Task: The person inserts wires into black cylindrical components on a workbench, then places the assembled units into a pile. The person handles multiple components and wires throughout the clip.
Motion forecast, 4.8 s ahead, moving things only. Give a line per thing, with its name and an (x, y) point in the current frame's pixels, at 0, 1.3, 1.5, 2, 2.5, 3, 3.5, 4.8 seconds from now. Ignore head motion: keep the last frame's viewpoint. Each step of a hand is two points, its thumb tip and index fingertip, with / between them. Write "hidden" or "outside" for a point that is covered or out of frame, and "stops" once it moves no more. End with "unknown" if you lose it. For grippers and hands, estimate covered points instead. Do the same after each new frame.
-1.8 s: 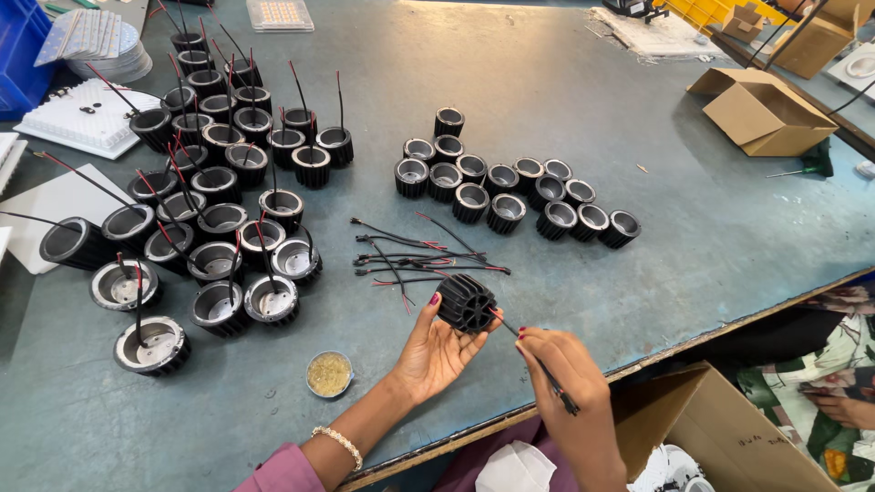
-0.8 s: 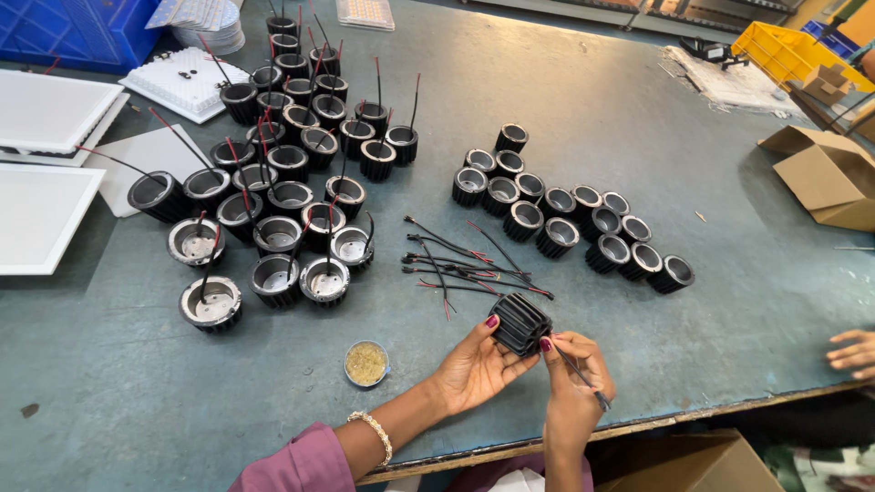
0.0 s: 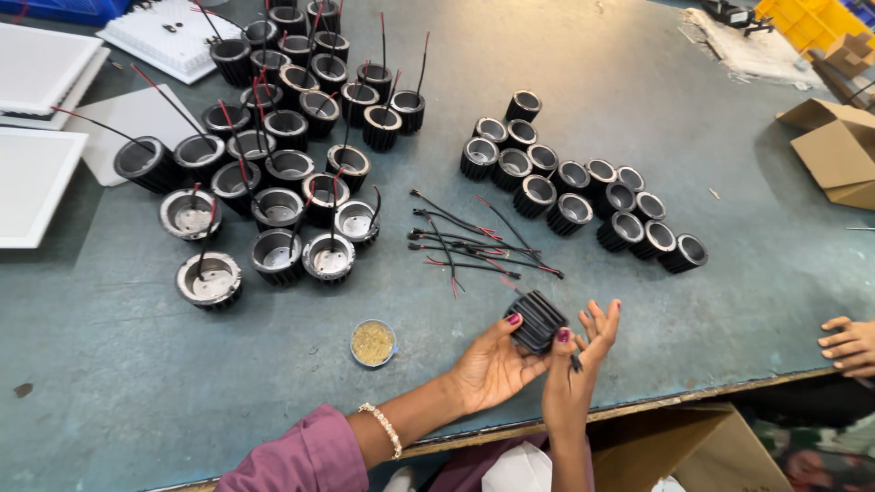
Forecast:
black finned cylindrical housing: (536, 321) (379, 145) (378, 153) stops
black finned cylindrical housing: (535, 195) (535, 195) (535, 195) (519, 244) (487, 303) (494, 306) hidden (519, 327)
black cable with red leads: (573, 358) (382, 96) (389, 120) stops
black cable with red leads: (513, 230) (513, 230) (513, 230) (513, 230) (513, 230) (527, 249) (451, 282) (634, 354)
left hand: (517, 316)/(547, 319) (483, 294)/(497, 293) (488, 296)/(500, 299) (516, 312)/(492, 282) (507, 305)/(485, 282) (513, 307)/(494, 288) (521, 314)/(504, 291) (540, 345)/(523, 296)
right hand: (565, 332)/(617, 300) (393, 113)/(388, 122) (411, 132)/(422, 109) (527, 240)/(524, 241) (525, 233)/(512, 221) (542, 253)/(527, 241) (446, 284)/(450, 281) (619, 352)/(630, 334)

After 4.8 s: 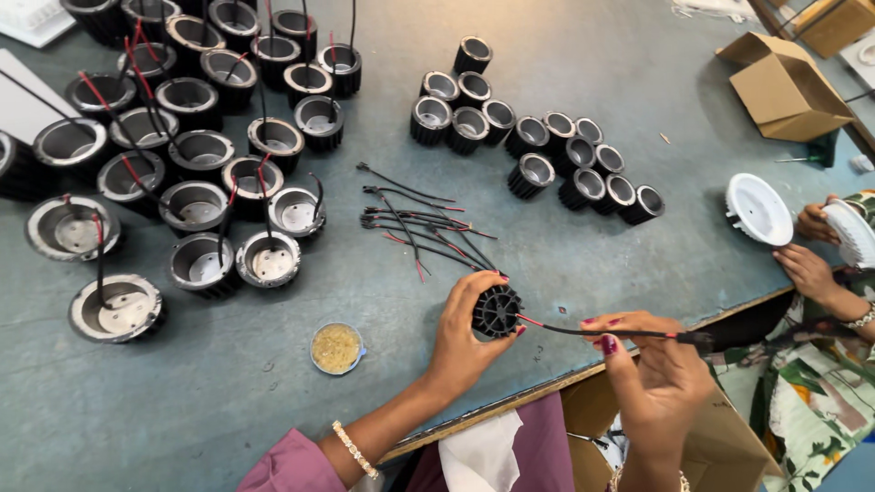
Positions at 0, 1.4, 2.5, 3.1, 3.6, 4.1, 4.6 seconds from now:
black finned cylindrical housing: (495, 310) (493, 311) (462, 286) (392, 153) (369, 123) stops
black finned cylindrical housing: (431, 120) (431, 120) (431, 120) (431, 120) (431, 120) (449, 177) (486, 302)
black cable with red leads: (615, 332) (540, 302) (473, 279) (398, 114) (360, 87) stops
left hand: (521, 330)/(501, 281) (520, 327)/(498, 290) (430, 262)/(479, 271) (434, 263)/(473, 274) (437, 268)/(472, 280) (464, 269)/(458, 258) (513, 318)/(477, 278)
right hand: (609, 339)/(620, 321) (549, 304)/(536, 290) (484, 284)/(472, 273) (401, 82)/(408, 80) (400, 107)/(419, 61) (457, 185)/(467, 184) (459, 191)/(456, 183)

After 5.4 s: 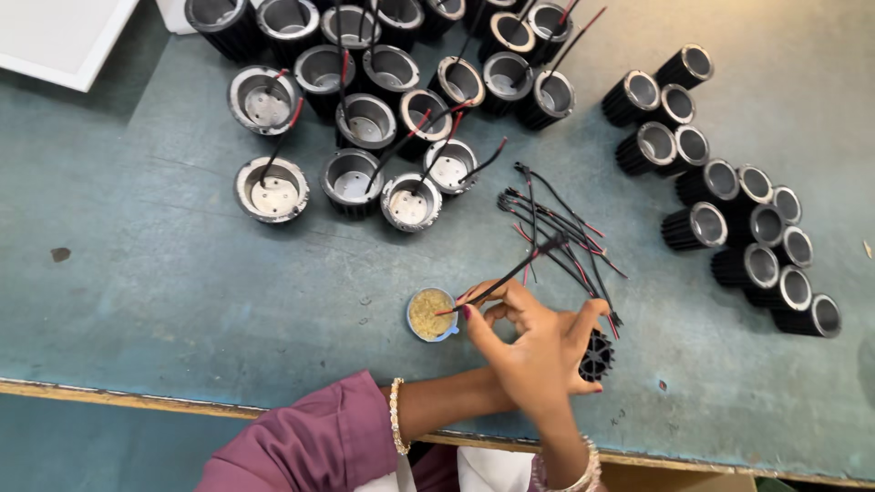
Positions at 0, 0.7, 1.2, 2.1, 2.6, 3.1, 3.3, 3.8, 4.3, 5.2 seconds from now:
black finned cylindrical housing: (592, 354) (599, 352) (611, 355) (623, 367) (620, 372) (619, 382) (617, 383) (631, 388) (600, 325) (512, 143)
black cable with red leads: (506, 276) (544, 278) (769, 441) (728, 434) (718, 431) (691, 430) (667, 408) (694, 393) (617, 367) (536, 132)
left hand: (598, 387)/(601, 311) (595, 378)/(601, 321) (601, 388)/(613, 321) (600, 399)/(633, 333) (603, 402)/(635, 337) (599, 411)/(641, 352) (595, 413)/(642, 350) (626, 435)/(657, 352) (584, 279)/(626, 284) (580, 332)/(590, 336)
right hand: (470, 313)/(472, 303) (507, 304)/(509, 292) (710, 435)/(725, 425) (659, 403)/(681, 395) (653, 400)/(672, 391) (647, 410)/(658, 393) (633, 390)/(648, 378) (689, 390)/(676, 329) (633, 370)/(627, 346) (552, 118)/(546, 113)

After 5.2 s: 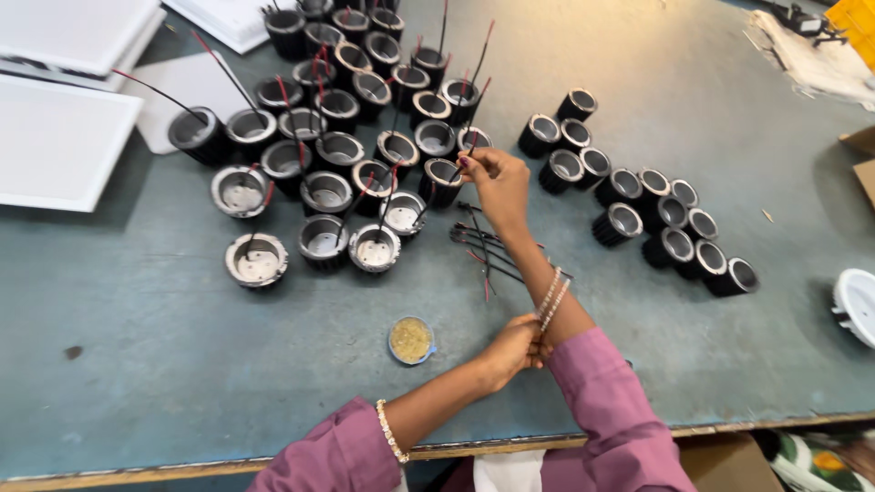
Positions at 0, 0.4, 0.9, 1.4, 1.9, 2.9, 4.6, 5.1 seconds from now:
black cable with red leads: (458, 169) (426, 200) stops
small round tin of yellow flux: (410, 340) (410, 340) (410, 340) (410, 340) (408, 347) outside hidden hidden
left hand: (543, 328)/(552, 329) (554, 346)/(556, 352) (303, 323)/(161, 285) (303, 306)/(189, 255) (371, 292)/(364, 276) (472, 294)/(480, 289) (461, 277)/(469, 274) (468, 275)/(474, 272)
right hand: (467, 157)/(461, 154) (469, 204)/(473, 183) (413, 270)/(459, 210) (435, 290)/(441, 232) (408, 382)/(408, 325) outside outside/(430, 1) (554, 256)/(558, 252)

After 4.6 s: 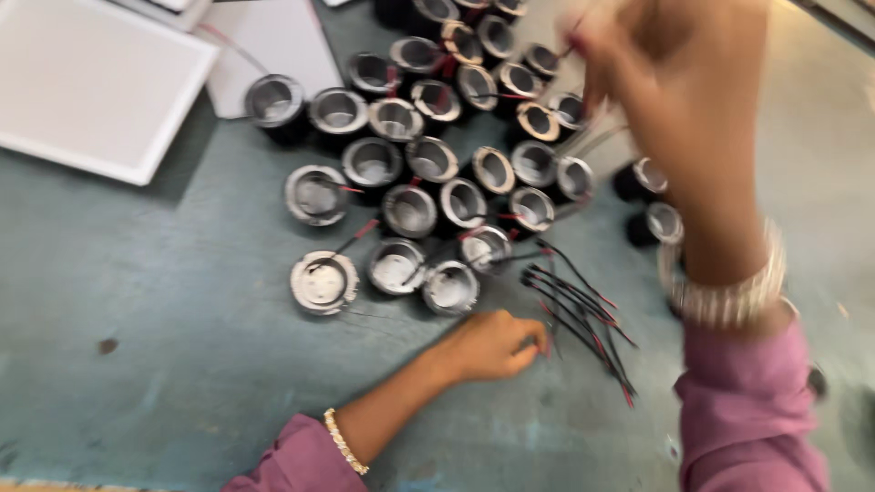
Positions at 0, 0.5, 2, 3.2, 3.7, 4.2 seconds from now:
black cable with red leads: (564, 288) (564, 288) (594, 289) (616, 383) (612, 407) (613, 412)
left hand: (531, 352)/(539, 350) (538, 351)/(543, 346) (544, 352)/(548, 346) outside/(584, 4) unknown
right hand: (642, 82)/(658, 94) (621, 338)/(624, 333) (592, 305)/(602, 304) (605, 381)/(614, 380) (605, 404)/(611, 399) (601, 400)/(604, 402)

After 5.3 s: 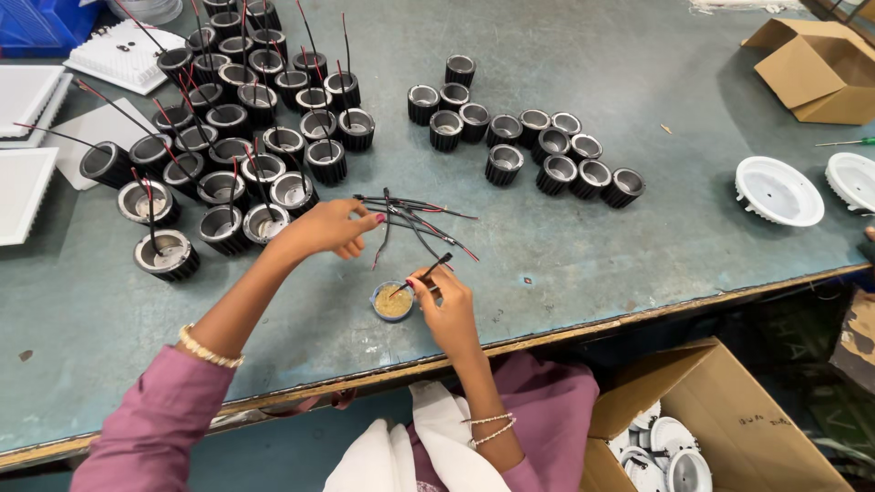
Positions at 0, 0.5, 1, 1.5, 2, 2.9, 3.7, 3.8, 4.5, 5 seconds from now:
black finned cylindrical housing: (503, 164) (503, 164) (502, 158) (399, 224) (382, 233) (388, 236) (374, 224) (375, 231) (370, 263) (338, 197)
black cable with red leads: (424, 275) (445, 272) (597, 275) (528, 293) (450, 288) (441, 268) (425, 273) (424, 281) (336, 228) (318, 162)
left hand: (379, 219)/(367, 224) (436, 182)/(427, 171) (518, 167)/(499, 136) (372, 199)/(419, 216) (349, 213)/(398, 225) (362, 226)/(404, 220) (345, 224)/(392, 205) (347, 229)/(390, 206) (339, 221)/(367, 200) (310, 131)/(328, 129)
right hand: (412, 280)/(414, 279) (437, 275)/(436, 271) (608, 280)/(597, 273) (522, 291)/(522, 280) (433, 281)/(435, 272) (419, 254)/(422, 249) (406, 253)/(412, 253) (400, 258)/(410, 262) (406, 280)/(390, 275) (487, 271)/(481, 263)

